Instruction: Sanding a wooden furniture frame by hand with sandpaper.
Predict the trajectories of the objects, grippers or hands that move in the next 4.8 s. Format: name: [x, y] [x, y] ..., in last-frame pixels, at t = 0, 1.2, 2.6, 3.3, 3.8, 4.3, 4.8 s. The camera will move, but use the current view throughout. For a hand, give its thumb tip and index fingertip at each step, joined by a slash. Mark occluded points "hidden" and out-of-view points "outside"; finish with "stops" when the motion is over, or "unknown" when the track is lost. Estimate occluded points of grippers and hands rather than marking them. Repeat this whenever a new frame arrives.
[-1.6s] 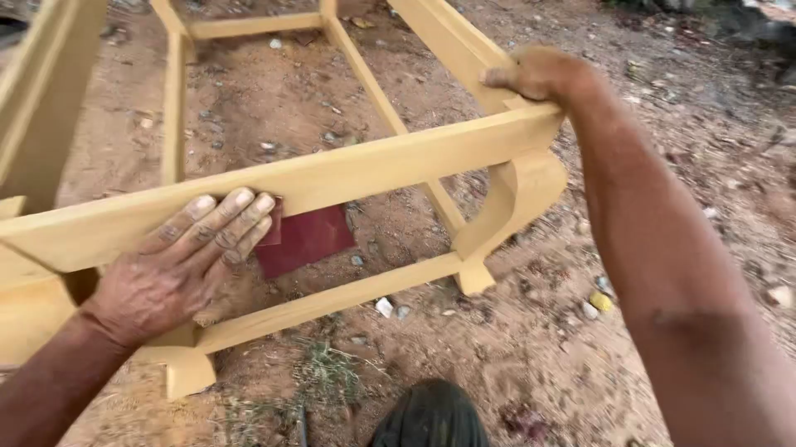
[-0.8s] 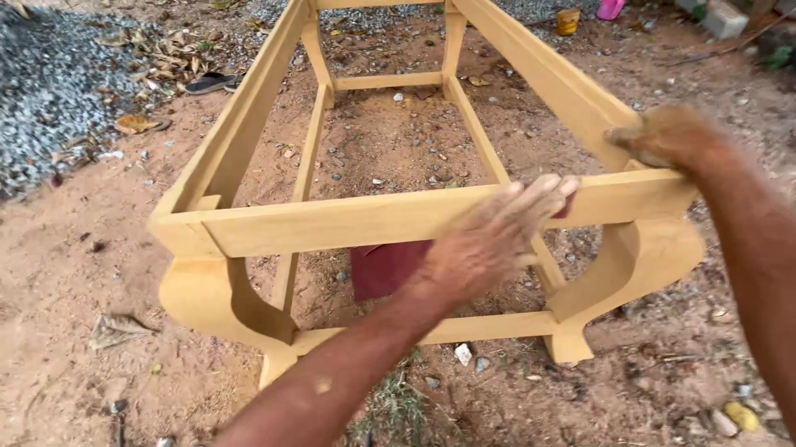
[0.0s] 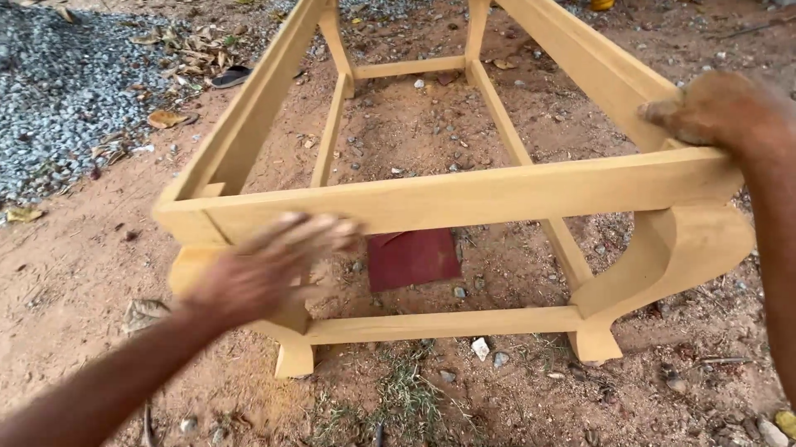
small folded piece of maroon sandpaper: [352, 235] [367, 236] hidden [544, 224] [557, 219] [458, 223] [378, 228]
left hand: [315, 294]/[354, 237] [339, 314]/[379, 236] [480, 275]/[536, 225] [483, 232]/[535, 216] [524, 235]/[559, 202] [406, 229]/[451, 209] [330, 238]/[378, 216]
right hand: [647, 119]/[689, 135] [646, 122]/[676, 123] [641, 112]/[684, 124] [647, 108]/[697, 126] [637, 112]/[689, 127] [646, 108]/[708, 121] [663, 113]/[708, 111]

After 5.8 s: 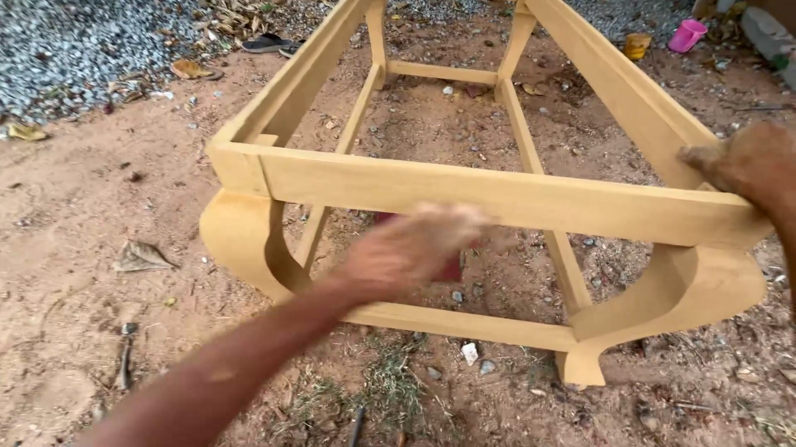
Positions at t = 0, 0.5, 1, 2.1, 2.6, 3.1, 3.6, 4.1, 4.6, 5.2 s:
small folded piece of maroon sandpaper: [478, 231] [548, 251] [535, 246] [490, 232] [406, 223] [396, 222] [630, 250] [677, 263] [564, 231] [498, 221]
left hand: [459, 243]/[487, 217] [508, 259]/[553, 236] [486, 231]/[539, 232] [465, 243]/[501, 217] [345, 226]/[408, 219] [331, 214]/[404, 217] [567, 251]/[634, 240] [599, 255]/[680, 255] [507, 247]/[568, 228] [432, 221]/[502, 210]
right hand: [678, 163]/[719, 184] [683, 164]/[732, 179] [680, 162]/[732, 183] [675, 162]/[734, 180] [680, 163]/[731, 180] [692, 160]/[746, 184] [686, 165]/[737, 175] [682, 162]/[722, 182] [694, 160]/[724, 182] [675, 181]/[714, 178]

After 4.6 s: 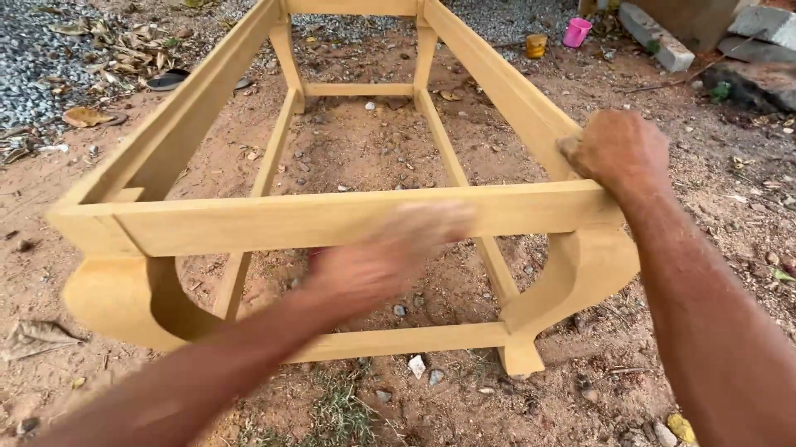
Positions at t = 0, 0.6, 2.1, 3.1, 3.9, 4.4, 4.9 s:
small folded piece of maroon sandpaper: [458, 225] [398, 226] [477, 222] [425, 219] [490, 203] [408, 210] [296, 219]
left hand: [412, 248]/[461, 221] [337, 236]/[400, 215] [450, 275]/[473, 214] [417, 278]/[433, 206] [455, 254]/[492, 196] [396, 265]/[411, 200] [294, 290]/[291, 211]
right hand: [565, 142]/[593, 157] [560, 161]/[592, 153] [569, 159]/[590, 157] [567, 155]/[597, 149] [567, 151]/[592, 150] [575, 153]/[594, 151] [578, 155]/[594, 154]

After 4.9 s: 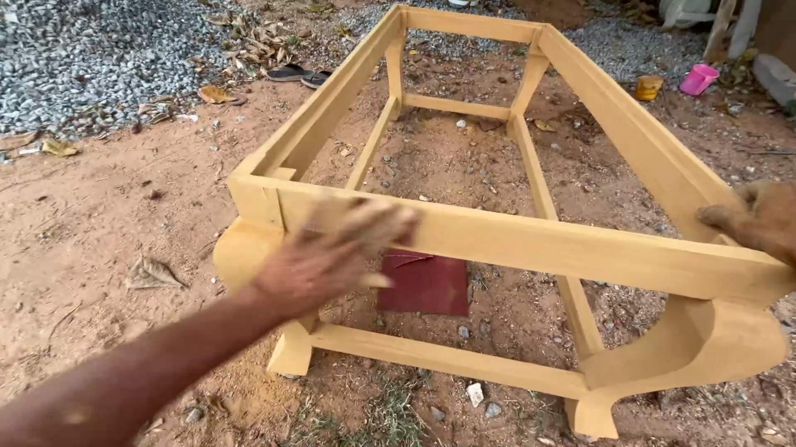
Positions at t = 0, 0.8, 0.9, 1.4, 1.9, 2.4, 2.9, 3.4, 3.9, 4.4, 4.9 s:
small folded piece of maroon sandpaper: [404, 228] [532, 225] [525, 225] [550, 259] [472, 239] [429, 239] [459, 240] [598, 271] [604, 267] [593, 267] [624, 294]
left hand: [385, 295]/[406, 220] [502, 302]/[554, 228] [501, 297]/[548, 233] [512, 338]/[567, 259] [461, 320]/[475, 232] [412, 314]/[437, 237] [428, 287]/[470, 234] [552, 347]/[610, 269] [546, 259]/[612, 239] [462, 232]/[445, 220] [452, 222]/[429, 193]
right hand: [697, 216]/[714, 219] [699, 215]/[722, 214] [701, 216]/[725, 217] [699, 216]/[726, 218] [700, 219]/[731, 218] [703, 218]/[723, 223] [708, 215]/[733, 218] [685, 221]/[727, 218] [592, 285]/[630, 256] [575, 261]/[630, 268] [635, 298]/[661, 319]

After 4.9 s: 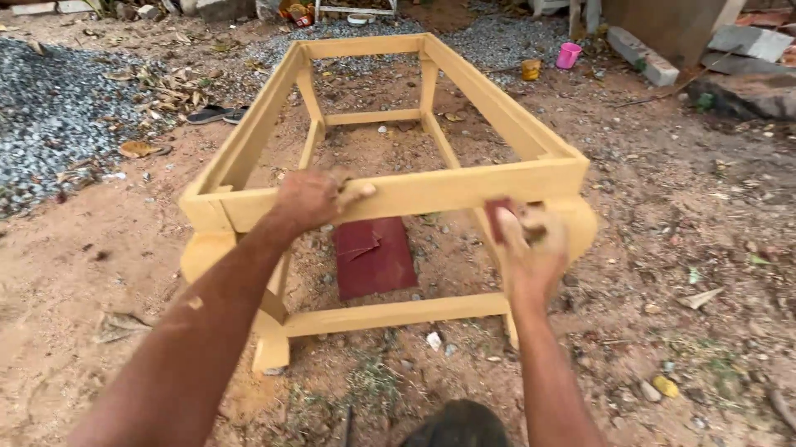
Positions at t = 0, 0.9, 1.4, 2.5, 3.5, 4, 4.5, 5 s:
small folded piece of maroon sandpaper: [500, 219] [609, 325] [588, 285] hidden [486, 207] [547, 211] [500, 207] [504, 209]
left hand: [370, 197]/[352, 182] [371, 189]/[365, 183] [534, 160]/[523, 204] [505, 185]/[486, 191] [485, 182]/[501, 219] [491, 188]/[488, 229] [481, 186]/[489, 215] [480, 191]/[482, 222]
right hand: [507, 219]/[526, 229] [651, 328]/[594, 312] [636, 291]/[598, 279] [609, 220]/[614, 203] [459, 215]/[495, 204] [529, 219]/[568, 210] [488, 220]/[524, 208] [526, 214]/[559, 191]

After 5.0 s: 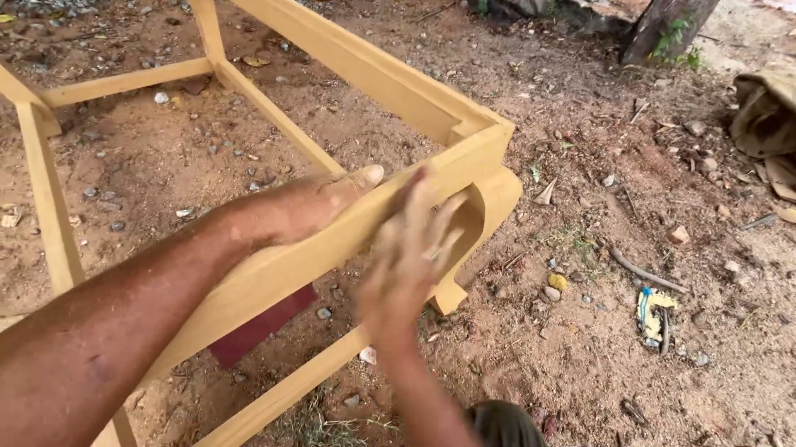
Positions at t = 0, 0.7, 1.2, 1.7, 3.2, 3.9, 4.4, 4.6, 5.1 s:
small folded piece of maroon sandpaper: [409, 190] [411, 205] [389, 220] [452, 184] [419, 209] [398, 222] [432, 202] [443, 195] [468, 210]
left hand: [376, 180]/[384, 213] [378, 175]/[382, 215] [372, 177]/[382, 212] [382, 182]/[382, 213] [379, 185]/[386, 214] [382, 178]/[387, 207] [385, 180]/[384, 215] [385, 180]/[378, 216] [393, 190]/[375, 219]
right hand: [442, 191]/[466, 148] [430, 209]/[458, 181] [367, 252]/[396, 213] [441, 211]/[461, 181] [466, 198]/[478, 171] [402, 243]/[427, 206] [413, 221]/[427, 192] [424, 218]/[454, 190] [454, 229]/[465, 194]

